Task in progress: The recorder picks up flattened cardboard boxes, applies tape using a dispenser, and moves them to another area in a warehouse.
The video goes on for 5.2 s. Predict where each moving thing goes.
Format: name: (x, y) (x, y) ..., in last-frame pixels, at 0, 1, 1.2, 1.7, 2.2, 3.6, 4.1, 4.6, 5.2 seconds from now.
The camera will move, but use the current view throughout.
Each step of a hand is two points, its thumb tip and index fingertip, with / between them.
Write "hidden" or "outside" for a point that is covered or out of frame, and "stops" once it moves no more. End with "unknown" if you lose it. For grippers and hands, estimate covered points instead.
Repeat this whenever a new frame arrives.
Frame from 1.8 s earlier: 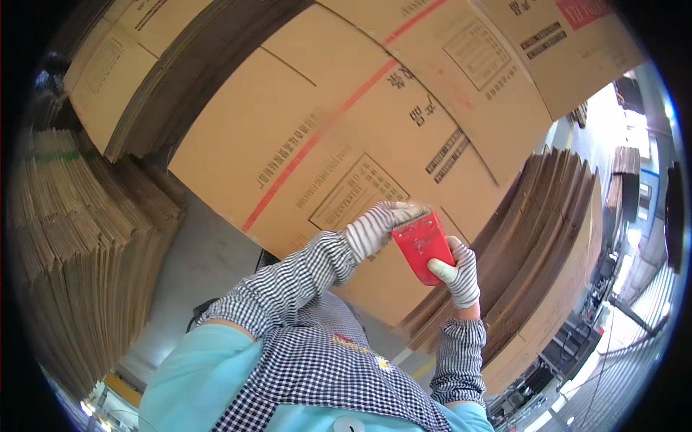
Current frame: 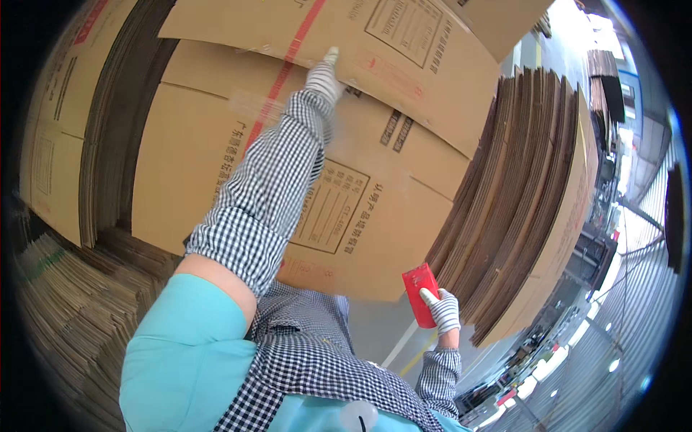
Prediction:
red tape dispenser with yellow roll: (422, 295) hidden hidden hidden (336, 354) (385, 363) (394, 363) (392, 379) (396, 381)
flattened printed cardboard box: (400, 38) (250, 339) (256, 405) hidden (30, 201) outside stops
flattened printed cardboard box: (562, 227) (562, 227) (562, 227) (562, 227) (562, 227) (562, 227) (562, 227) (549, 266) (545, 269)
left hand: (348, 77)/(334, 51) (304, 267)/(309, 257) (301, 273)/(303, 262) (124, 297)/(126, 282) (79, 250)/(82, 240) (287, 247)/(288, 229) (319, 241)/(312, 221) (494, 334)/(486, 327) (490, 339)/(488, 336)
right hand: (422, 291)/(428, 293) (365, 343)/(367, 346) (361, 334)/(360, 337) (322, 318)/(326, 320) (329, 342)/(333, 343) (389, 359)/(386, 361) (400, 362)/(393, 364) (400, 379)/(390, 376) (402, 383)/(394, 379)

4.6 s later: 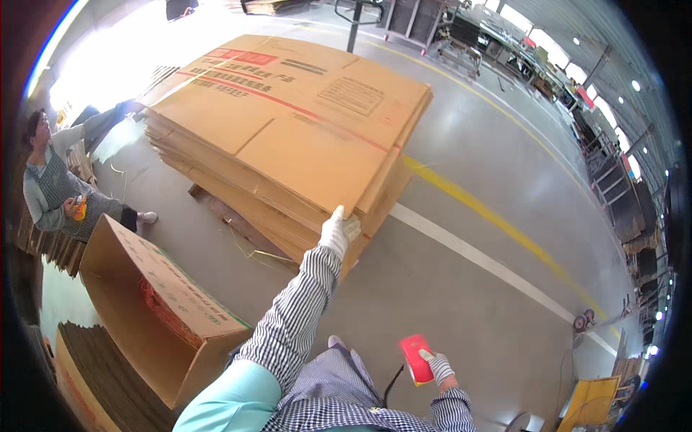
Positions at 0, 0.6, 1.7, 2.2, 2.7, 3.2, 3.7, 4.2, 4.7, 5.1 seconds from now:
red tape dispenser with yellow roll: (417, 359) (429, 350) hidden (484, 337) (480, 265) (468, 260) (421, 334) (381, 353) (421, 269) (439, 228)
flattened printed cardboard box: (287, 108) (311, 107) (372, 41) (350, 195) (333, 306) (326, 360) stops
flattened printed cardboard box: hidden hidden (443, 102) (170, 251) (258, 264) (249, 250) stops
left hand: (334, 210)/(339, 216) (373, 202)/(376, 202) (464, 239)/(437, 244) (412, 384)/(388, 384) (374, 330)/(378, 328) (370, 316)/(390, 289) (386, 348)/(386, 336) (311, 406)/(308, 416) (310, 412)/(311, 410) (325, 411)/(326, 409)
right hand: (416, 351)/(419, 355) (435, 344)/(431, 348) (504, 78)/(481, 73) (526, 323)/(474, 308) (499, 263)/(471, 254) (493, 263)/(459, 258) (445, 331)/(418, 322) (389, 357)/(385, 330) (418, 281)/(420, 263) (441, 236)/(434, 223)

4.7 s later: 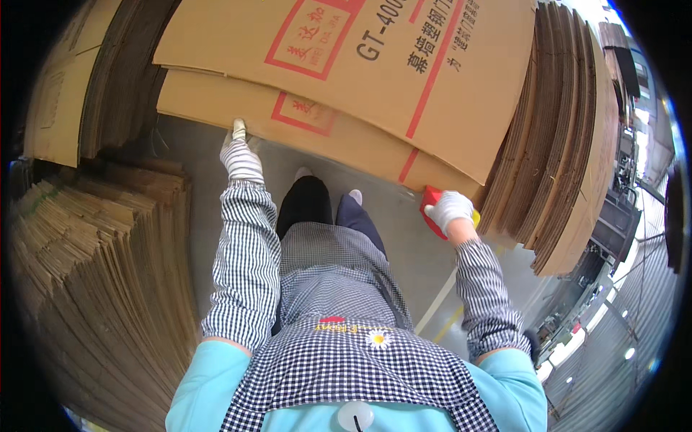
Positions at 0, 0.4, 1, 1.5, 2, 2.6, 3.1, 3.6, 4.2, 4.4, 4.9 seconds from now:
red tape dispenser with yellow roll: (439, 210) (483, 224) (488, 262) (497, 261) (502, 274) (416, 241) (436, 255) (478, 235) (481, 189) (478, 186) (472, 186)
flattened printed cardboard box: (373, 54) (373, 54) (373, 54) (423, 48) (426, 83) (426, 83) (426, 83) (426, 83) (426, 83) (426, 83) (423, 48)
left hand: (237, 119)/(236, 122) (246, 135)/(245, 138) (398, 163)/(395, 158) (324, 111)/(320, 116) (398, 218)/(427, 217) (269, 162)/(256, 154) (232, 142)/(234, 144) (222, 158)/(231, 155) (239, 137)/(221, 142) (411, 187)/(404, 182) (195, 145)/(214, 124)
right hand: (427, 208)/(443, 208) (475, 226)/(487, 218) (487, 263)/(491, 259) (504, 262)/(499, 253) (519, 289)/(502, 260) (414, 254)/(428, 231) (436, 271)/(454, 252) (475, 245)/(486, 235) (467, 202)/(488, 190) (469, 201)/(490, 188) (466, 205)/(485, 191)

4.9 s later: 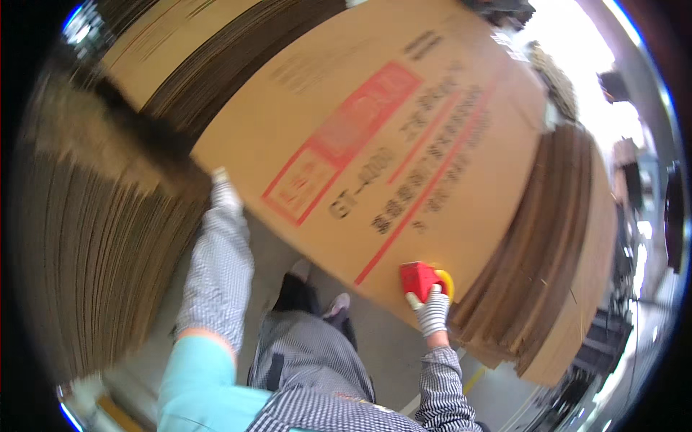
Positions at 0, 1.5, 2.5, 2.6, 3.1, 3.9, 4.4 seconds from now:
red tape dispenser with yellow roll: (424, 282) outside (392, 430) (392, 429) (391, 423) stops
flattened printed cardboard box: (389, 151) (471, 373) (340, 372) (340, 366) (348, 373) (348, 374) (353, 377)
left hand: (228, 168)/(245, 164) (306, 289)/(312, 266) (263, 378)/(275, 372) (264, 375)/(276, 371) (261, 381)/(275, 377) (260, 382)/(275, 380) (261, 389)/(276, 383)
right hand: (414, 297)/(437, 290) outside outside/(397, 429) outside/(397, 429) (377, 429)/(397, 424) stops

